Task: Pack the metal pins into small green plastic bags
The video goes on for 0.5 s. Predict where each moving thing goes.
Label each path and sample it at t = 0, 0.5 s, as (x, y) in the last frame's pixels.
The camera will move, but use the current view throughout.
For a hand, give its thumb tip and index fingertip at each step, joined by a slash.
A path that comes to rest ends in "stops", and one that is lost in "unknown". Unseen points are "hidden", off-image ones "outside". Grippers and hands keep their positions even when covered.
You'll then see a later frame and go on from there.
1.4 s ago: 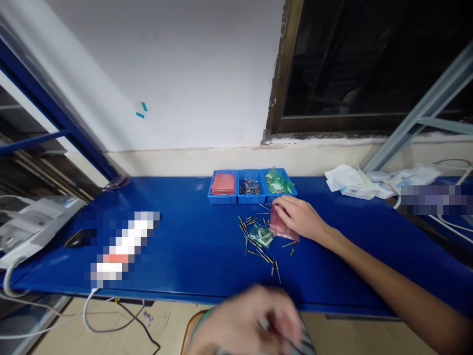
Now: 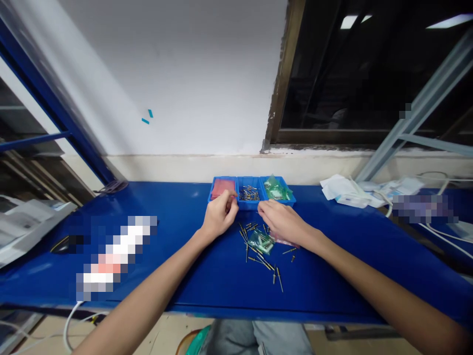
thin metal pin: (232, 197) (254, 213)
left hand: (235, 200)/(238, 199) (253, 217)/(250, 215)

